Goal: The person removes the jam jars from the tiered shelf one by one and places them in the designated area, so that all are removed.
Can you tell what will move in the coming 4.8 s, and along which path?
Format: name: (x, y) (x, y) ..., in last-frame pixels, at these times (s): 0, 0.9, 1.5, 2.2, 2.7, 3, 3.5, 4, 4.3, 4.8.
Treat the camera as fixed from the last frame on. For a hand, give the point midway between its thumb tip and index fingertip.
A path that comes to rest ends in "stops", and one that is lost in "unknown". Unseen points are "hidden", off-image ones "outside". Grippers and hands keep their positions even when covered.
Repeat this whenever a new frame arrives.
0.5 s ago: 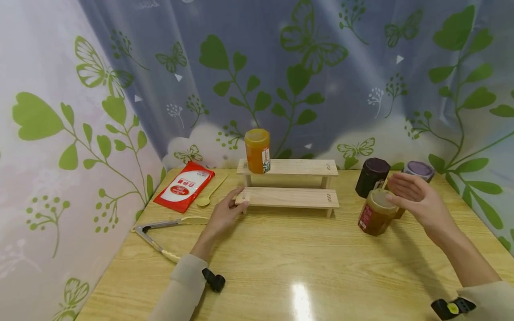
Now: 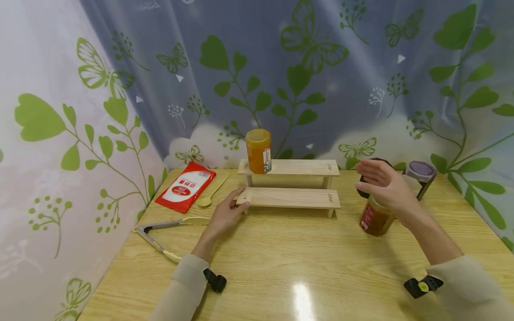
orange jam jar with yellow lid: (259, 151) (259, 151) (259, 151) (259, 151) (259, 151) (260, 152) (269, 157) (282, 165) (290, 169) (308, 181)
right hand: (353, 171) (300, 161) (277, 158) (262, 155) (261, 153) (261, 153) (269, 158) (281, 165) (289, 169) (306, 179)

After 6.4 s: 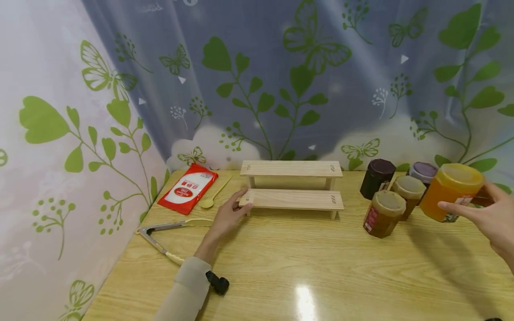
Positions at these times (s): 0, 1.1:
orange jam jar with yellow lid: (451, 193) (438, 220)
right hand: (439, 188) (426, 214)

